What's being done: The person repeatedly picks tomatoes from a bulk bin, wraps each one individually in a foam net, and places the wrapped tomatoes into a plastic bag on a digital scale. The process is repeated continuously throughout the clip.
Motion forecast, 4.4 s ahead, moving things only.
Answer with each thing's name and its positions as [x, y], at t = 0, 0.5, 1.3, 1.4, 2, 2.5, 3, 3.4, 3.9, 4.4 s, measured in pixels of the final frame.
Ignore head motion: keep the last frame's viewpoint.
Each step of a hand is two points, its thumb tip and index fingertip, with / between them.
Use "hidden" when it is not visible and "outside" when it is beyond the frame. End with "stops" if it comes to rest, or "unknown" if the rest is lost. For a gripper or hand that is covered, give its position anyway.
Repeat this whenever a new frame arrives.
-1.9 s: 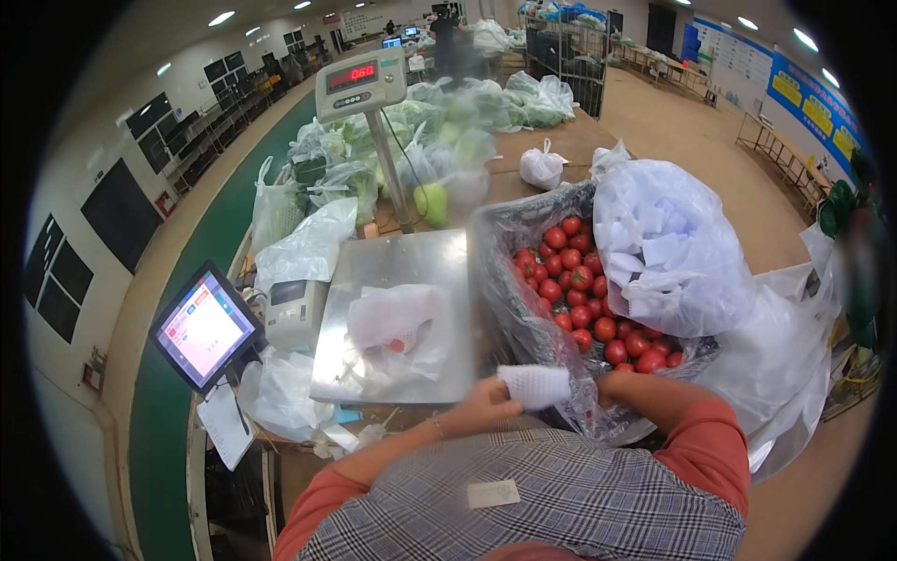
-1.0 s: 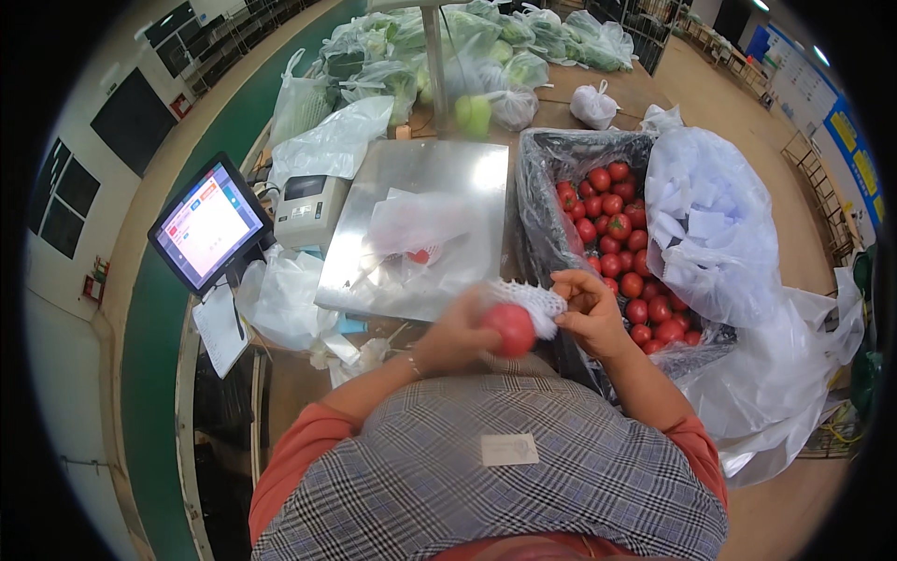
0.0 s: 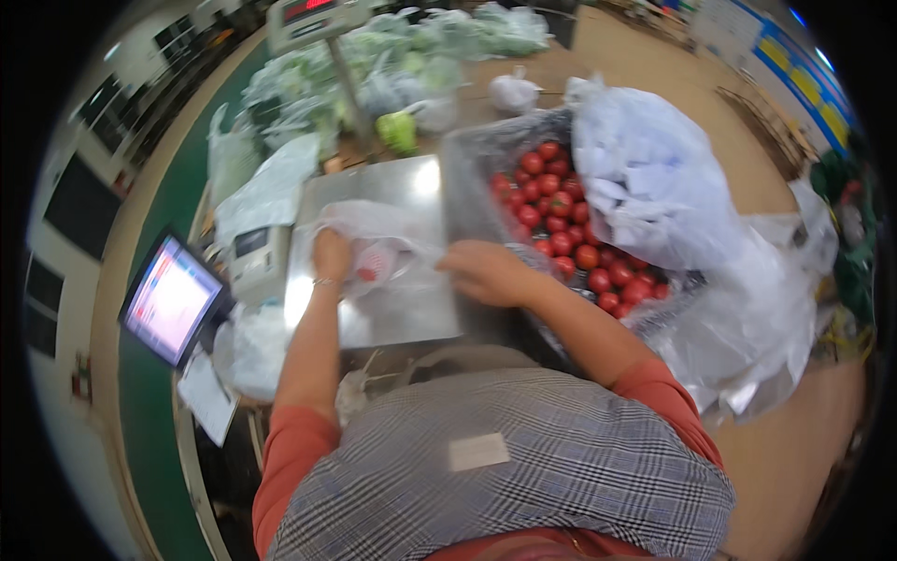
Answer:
red tomato: [338, 244] [377, 234] [386, 235] stops
white foam net: [339, 244] [378, 234] [390, 235] stops
red tomato: hidden hidden hidden hidden hidden [611, 322] [542, 284] [504, 307] [491, 314] [490, 318]
white foam net: hidden [622, 190] [514, 293] [520, 292] [513, 296] [490, 295] [510, 312] [495, 278] [496, 282] [507, 284]
left hand: [358, 234]/[350, 233] [376, 253]/[369, 227] [520, 304]/[509, 310] [517, 299]/[510, 306] [513, 318]/[518, 309] [493, 313]/[498, 300] [506, 320]/[515, 310] [509, 340]/[507, 285] [506, 345]/[493, 294] [484, 333]/[500, 291]
right hand: [471, 278]/[460, 265] [611, 204]/[618, 196] [518, 317]/[528, 296] [525, 307]/[534, 291] [528, 300]/[540, 299] [613, 332]/[610, 324] [550, 311]/[544, 265] [523, 336]/[524, 284] [518, 342]/[512, 322] [537, 317]/[542, 289]

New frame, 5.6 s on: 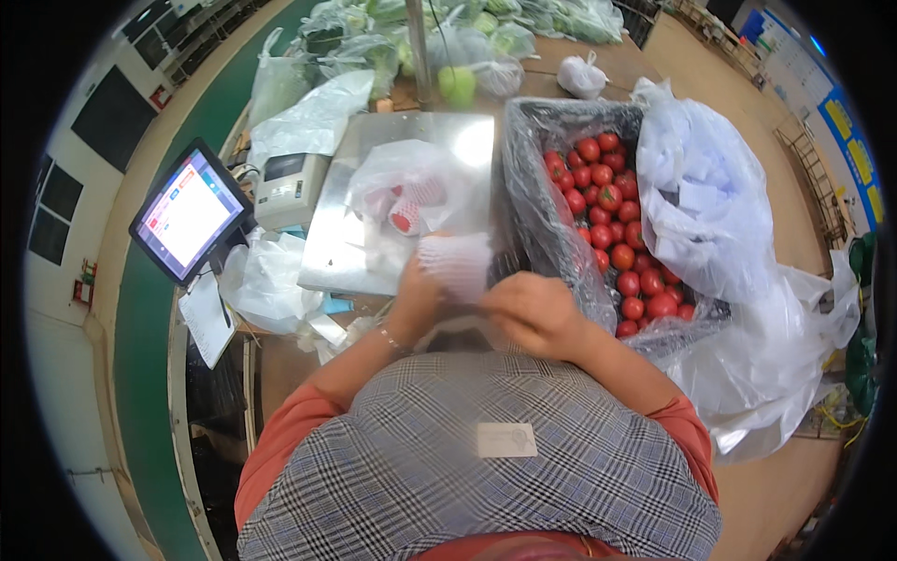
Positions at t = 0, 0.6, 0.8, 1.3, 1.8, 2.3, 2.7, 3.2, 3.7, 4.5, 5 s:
red tomato: [451, 266] [413, 190] [393, 171] [372, 169] [362, 186] [361, 195] stops
white foam net: [455, 264] [418, 189] [400, 170] [374, 166] [359, 182] [358, 193] stops
white foam net: hidden hidden hidden hidden hidden [699, 213] [713, 211] [677, 234] [509, 273] [531, 336] [516, 284]
left hand: [455, 270]/[454, 246] [396, 169]/[420, 178] [388, 157]/[397, 151] [378, 182]/[361, 152] [373, 209]/[369, 197] [512, 309]/[521, 303] [514, 315]/[523, 307] [544, 290]/[547, 271] [569, 317]/[579, 306] [521, 353]/[529, 337] [525, 325]/[524, 275]
right hand: [502, 307]/[487, 285] [459, 208]/[446, 193] [461, 191]/[458, 183] [486, 182]/[504, 180] [692, 179]/[695, 177] [694, 220]/[697, 220] [708, 216]/[706, 221] [672, 227]/[680, 221] [547, 296]/[560, 288] [580, 224]/[579, 219] [569, 227]/[581, 209]

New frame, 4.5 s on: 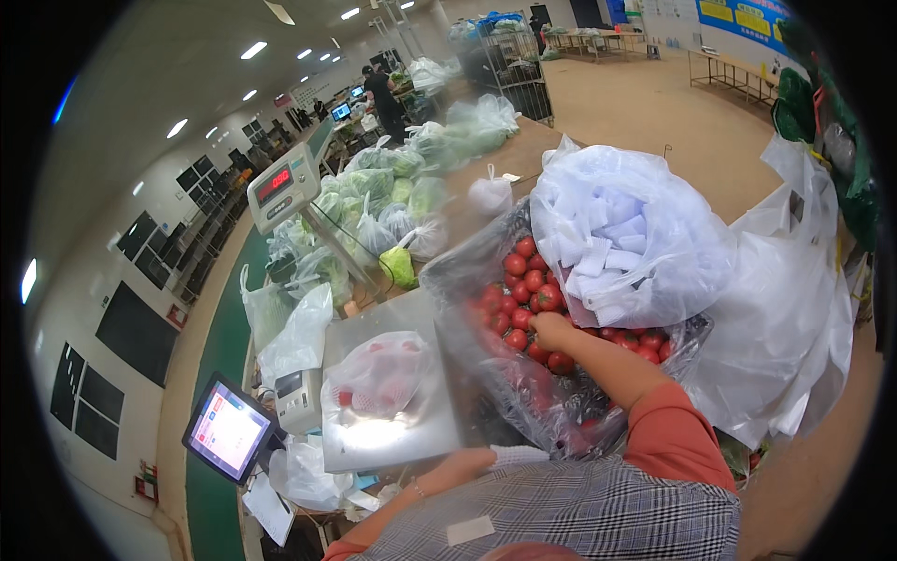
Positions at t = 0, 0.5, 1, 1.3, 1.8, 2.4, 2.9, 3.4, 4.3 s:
red tomato: [540, 338] [533, 337] [442, 425] [439, 463] [340, 410] [351, 391] [351, 391] [346, 390] hidden
white foam net: [519, 456] [482, 422] [455, 416] [452, 442] [344, 409] [348, 390] [348, 390] [343, 388] hidden
translucent plastic bag: [380, 376] [380, 376] [380, 376] [380, 376] [368, 387] [360, 390] [360, 390] [357, 388] [372, 434]
left hand: [496, 477]/[502, 461] [480, 456]/[473, 416] [422, 440]/[427, 410] [408, 485]/[414, 432] [341, 422]/[325, 405] [326, 388]/[316, 376] [320, 400]/[328, 411] [338, 388]/[345, 393] [345, 398]/[353, 377]
right hand: [531, 338]/[530, 333] [526, 344]/[531, 321] [450, 410]/[431, 379] [434, 444]/[414, 420] [374, 378]/[354, 351] [404, 393]/[390, 349] [390, 394]/[409, 347] [368, 390]/[368, 346] [364, 419]/[330, 368]

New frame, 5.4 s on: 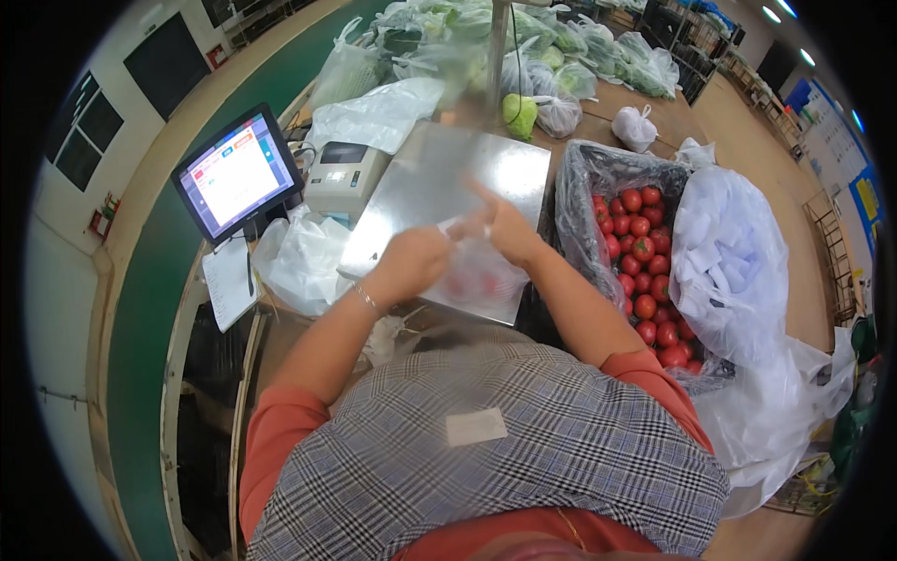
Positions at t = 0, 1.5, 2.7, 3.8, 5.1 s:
translucent plastic bag: [472, 272] [524, 110] [611, 133] stops
translucent plastic bag: hidden hidden [308, 257] [422, 255] [445, 275]
left hand: [442, 258]/[447, 252] [336, 324]/[338, 319] [280, 265]/[273, 268] [326, 233]/[320, 227] [425, 293]/[426, 300]
right hand: [461, 232]/[465, 181] [586, 74]/[587, 60] [558, 198]/[549, 183] [439, 234]/[451, 247] [428, 281]/[430, 282]

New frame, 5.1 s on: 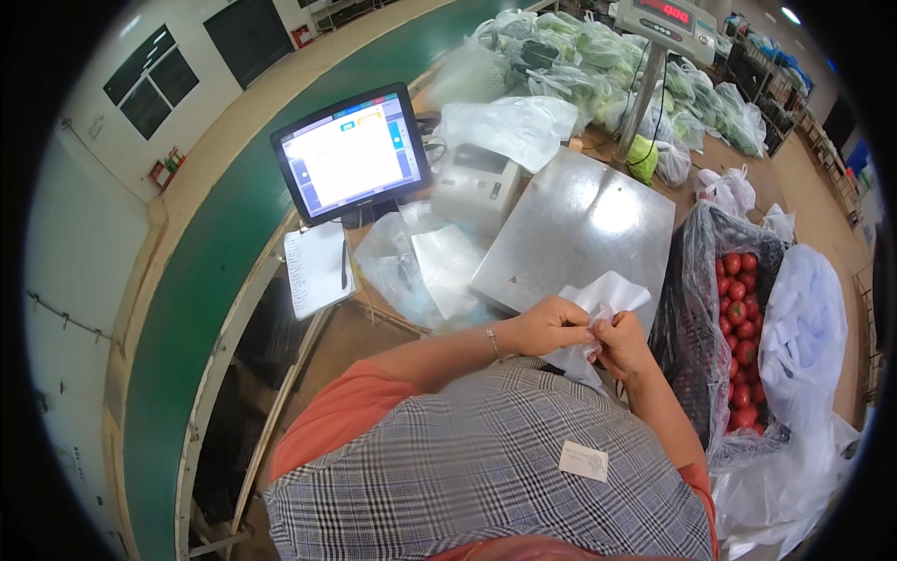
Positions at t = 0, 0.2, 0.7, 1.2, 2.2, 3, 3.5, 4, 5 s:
translucent plastic bag: [597, 317] [595, 315] [589, 283] [638, 177] [600, 271] stops
red tomato: hidden hidden hidden hidden [753, 354] [753, 354] [726, 342] [747, 326] [615, 306]
white foam net: hidden hidden hidden hidden [809, 343] [709, 374] [696, 375] [697, 362] [615, 308]
left hand: [591, 336]/[585, 342] [544, 292]/[532, 293] [568, 263]/[579, 241] [521, 212]/[527, 182] [698, 370]/[700, 361] [716, 413]/[726, 402] [689, 380]/[689, 372] [694, 341]/[695, 346] [620, 311]/[617, 283]
right hand: [592, 323]/[588, 324] [625, 311]/[625, 312] [626, 276]/[637, 275] [700, 274]/[698, 248] [802, 350]/[805, 343] [701, 381]/[705, 373] [717, 348]/[718, 343] [739, 345]/[752, 320] [649, 303]/[657, 279]

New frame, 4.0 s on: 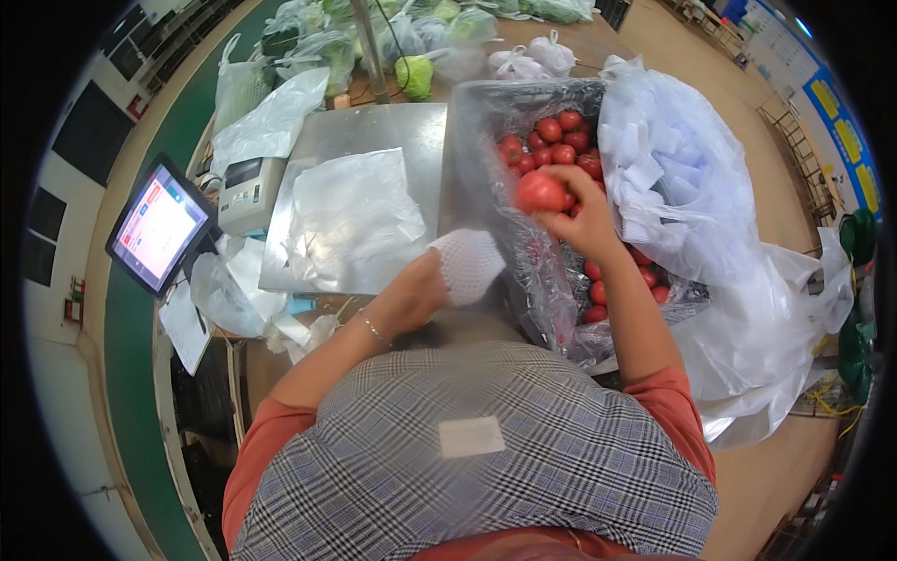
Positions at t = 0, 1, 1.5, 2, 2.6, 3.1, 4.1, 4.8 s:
red tomato: [540, 194] [355, 248] [315, 211] [318, 226] stops
white foam net: [467, 265] [367, 247] [321, 209] [319, 219] stops
red tomato: hidden hidden hidden hidden hidden hidden [563, 226] [406, 322]
white foam net: hidden hidden hidden [642, 181] [497, 244] [502, 271] [468, 269] [419, 303]
left hand: [440, 246]/[473, 245] [373, 248]/[362, 222] [322, 211]/[318, 207] [343, 245]/[338, 234] [495, 263]/[480, 269] [501, 293]/[500, 276] [460, 286]/[471, 264] [396, 342]/[425, 286]
right hand: [534, 220]/[539, 184] [403, 224]/[405, 196] [429, 260]/[432, 253] [635, 185]/[643, 180] [488, 280]/[500, 272] [505, 280]/[518, 278] [560, 258]/[562, 218] [437, 295]/[405, 242]

